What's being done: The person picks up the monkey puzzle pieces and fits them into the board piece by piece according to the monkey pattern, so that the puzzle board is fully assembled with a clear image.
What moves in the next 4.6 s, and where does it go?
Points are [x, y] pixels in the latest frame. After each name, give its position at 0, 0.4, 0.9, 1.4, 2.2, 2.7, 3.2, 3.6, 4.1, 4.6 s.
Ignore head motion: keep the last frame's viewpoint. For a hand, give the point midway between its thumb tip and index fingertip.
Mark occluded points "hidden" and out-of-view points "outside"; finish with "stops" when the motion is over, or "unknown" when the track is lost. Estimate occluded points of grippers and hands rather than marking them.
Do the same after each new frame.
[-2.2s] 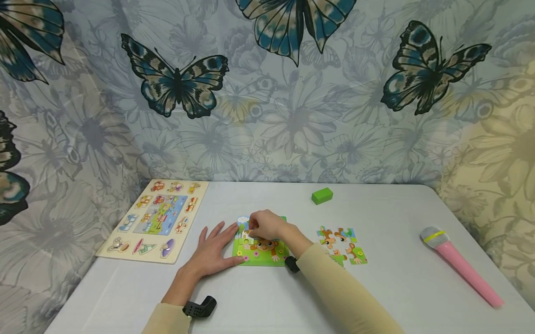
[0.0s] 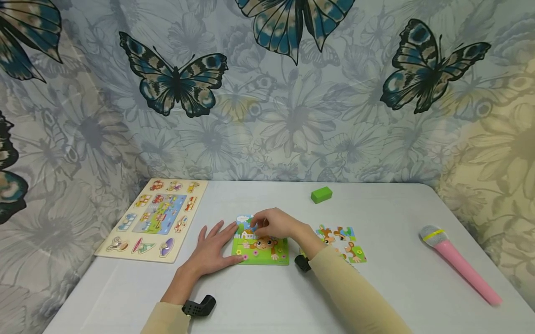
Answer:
jigsaw piece with monkey face: [326, 235] [326, 235] [326, 235] [326, 235] [326, 235] [327, 234] [330, 233] [331, 234] [319, 230] [289, 232]
right hand: [260, 232] [279, 223] [300, 222] [321, 225] [330, 235] [330, 234] [333, 227] [335, 225] [326, 219] [297, 219]

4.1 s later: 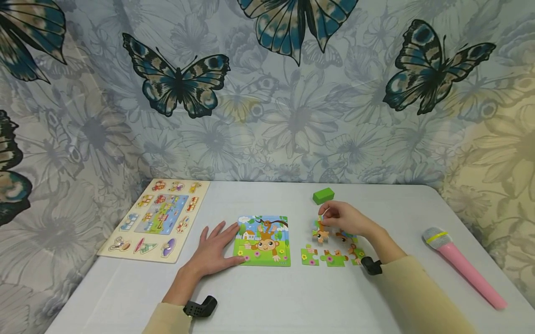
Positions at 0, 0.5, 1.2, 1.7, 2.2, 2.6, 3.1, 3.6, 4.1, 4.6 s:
jigsaw piece with monkey face: [321, 232] [291, 233] [266, 237] [264, 239] stops
right hand: [328, 220] [299, 220] [272, 226] [270, 230] [268, 231] [269, 236] [268, 234] [271, 234] [269, 235] [263, 237]

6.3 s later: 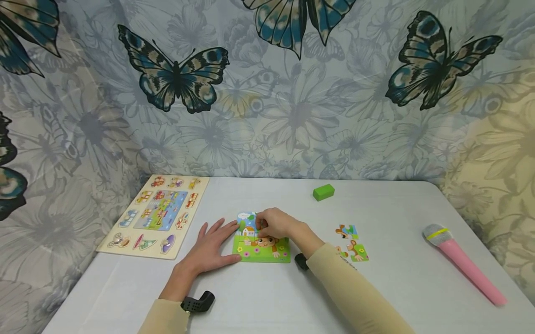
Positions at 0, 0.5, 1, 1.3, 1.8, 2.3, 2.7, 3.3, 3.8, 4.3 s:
right hand: [264, 235] [264, 235] [266, 234] [277, 223] [307, 214] [335, 215] [350, 223] [352, 229] stops

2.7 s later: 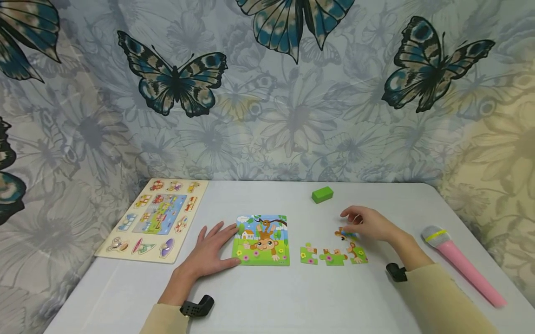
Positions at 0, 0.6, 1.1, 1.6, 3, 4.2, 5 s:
jigsaw piece with monkey ear and tree: [346, 234] [347, 232] [347, 233] [346, 232] [306, 230] [275, 236] [275, 237]
right hand: [349, 225] [351, 231] [349, 235] [351, 233] [313, 223] [280, 232] [279, 237]

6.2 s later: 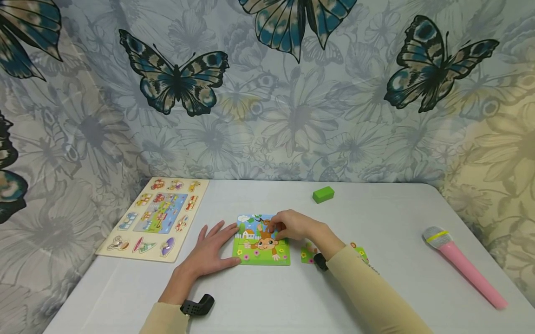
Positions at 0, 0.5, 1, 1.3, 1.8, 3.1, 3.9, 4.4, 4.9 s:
green corner jigsaw piece with flowers: [308, 254] [308, 254] [308, 254] [308, 254] [308, 254] [309, 254] [304, 250] [274, 242] [256, 244]
right hand: [279, 238] [282, 234] [300, 230] [313, 239] [319, 252] [315, 252] [310, 241] [281, 233] [263, 233]

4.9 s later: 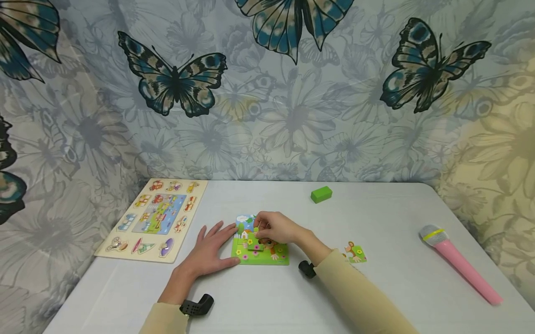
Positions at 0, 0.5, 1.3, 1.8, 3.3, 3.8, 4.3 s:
green corner jigsaw piece with flowers: [255, 244] [245, 248] stops
right hand: [262, 233] [252, 240] [249, 245] [251, 247] [259, 242] [260, 241] [254, 245]

